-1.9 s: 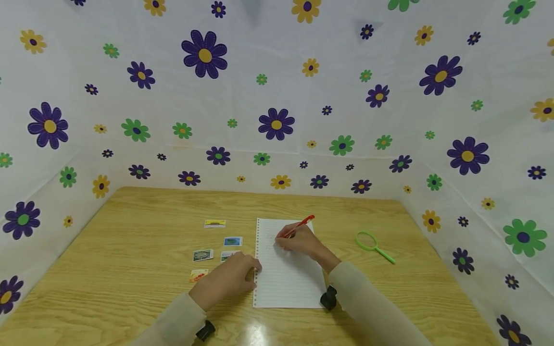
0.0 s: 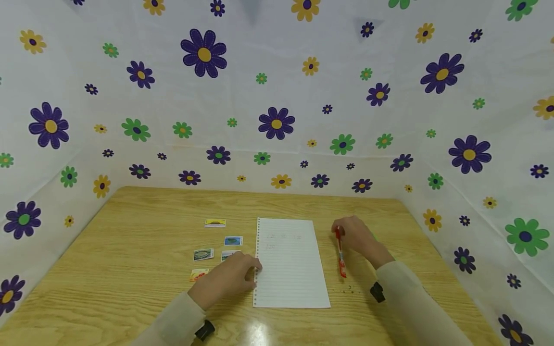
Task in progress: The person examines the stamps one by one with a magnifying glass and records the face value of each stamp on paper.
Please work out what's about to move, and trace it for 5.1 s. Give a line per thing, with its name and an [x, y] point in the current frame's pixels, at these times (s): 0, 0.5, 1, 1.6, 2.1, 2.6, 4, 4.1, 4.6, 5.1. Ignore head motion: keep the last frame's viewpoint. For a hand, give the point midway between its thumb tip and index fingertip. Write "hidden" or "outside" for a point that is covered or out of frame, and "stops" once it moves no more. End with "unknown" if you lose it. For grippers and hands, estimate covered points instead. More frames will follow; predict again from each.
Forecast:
green magnifying glass: [375, 245] [375, 245] [375, 245] [375, 246] [375, 247] [375, 246] [272, 247] [267, 249] [253, 258] [243, 264]
left hand: [261, 275] [261, 276] [247, 259] [207, 259] [201, 270] stops
right hand: [337, 231] [338, 235] [339, 237] [351, 236] [376, 244] [379, 246] [279, 246] [274, 248] [259, 255] [250, 258]

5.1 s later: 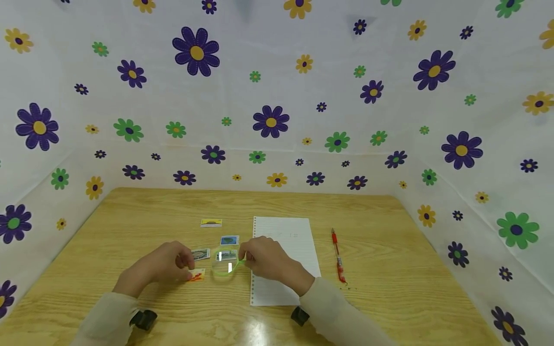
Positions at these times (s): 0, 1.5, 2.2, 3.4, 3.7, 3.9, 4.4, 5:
green magnifying glass: [239, 263] [223, 271] [246, 258] [336, 232] [346, 234] [353, 235] [363, 238] [364, 241]
right hand: [246, 257] [231, 266] [254, 256] [339, 234] [350, 234] [356, 235] [367, 238] [367, 242]

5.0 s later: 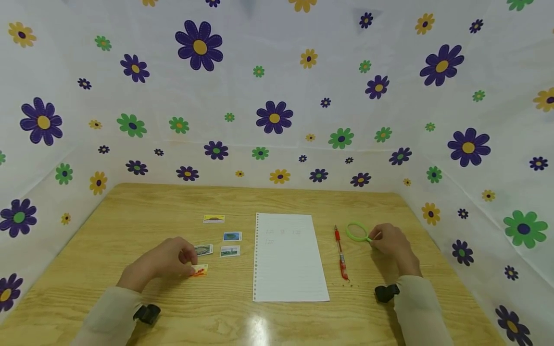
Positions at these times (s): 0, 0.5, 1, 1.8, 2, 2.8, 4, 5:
red pen: [340, 253] [340, 253] [340, 253] [341, 253] [341, 253] [337, 254] [331, 233] [317, 213]
left hand: [199, 267] [199, 267] [199, 267] [217, 256] [233, 256] [260, 275] stops
right hand: [370, 239] [370, 241] [359, 230] [339, 235] [338, 237] [335, 241] [327, 229] [308, 223]

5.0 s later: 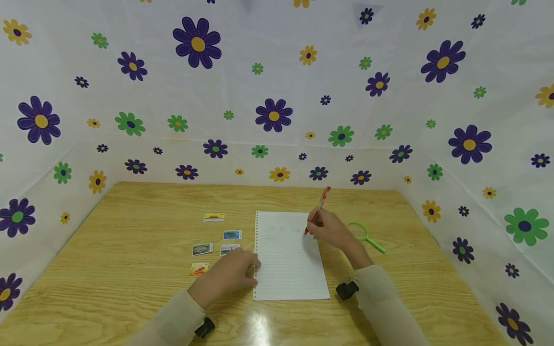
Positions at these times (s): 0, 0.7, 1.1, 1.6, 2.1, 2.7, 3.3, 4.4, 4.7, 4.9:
red pen: [317, 211] [305, 214] [304, 215] [304, 218] [306, 220] stops
right hand: [308, 222] [294, 225] [291, 230] [289, 232] [287, 233] [285, 234] [288, 231] [288, 235] stops

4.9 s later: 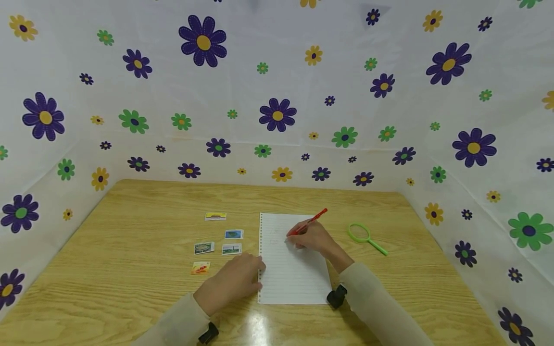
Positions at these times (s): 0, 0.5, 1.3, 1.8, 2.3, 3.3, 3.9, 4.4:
red pen: [307, 224] [307, 225] [309, 225] [310, 223] [311, 224] [330, 226] [337, 244] hidden
right hand: [290, 236] [290, 237] [292, 235] [292, 237] [293, 234] [318, 223] [333, 227] unknown

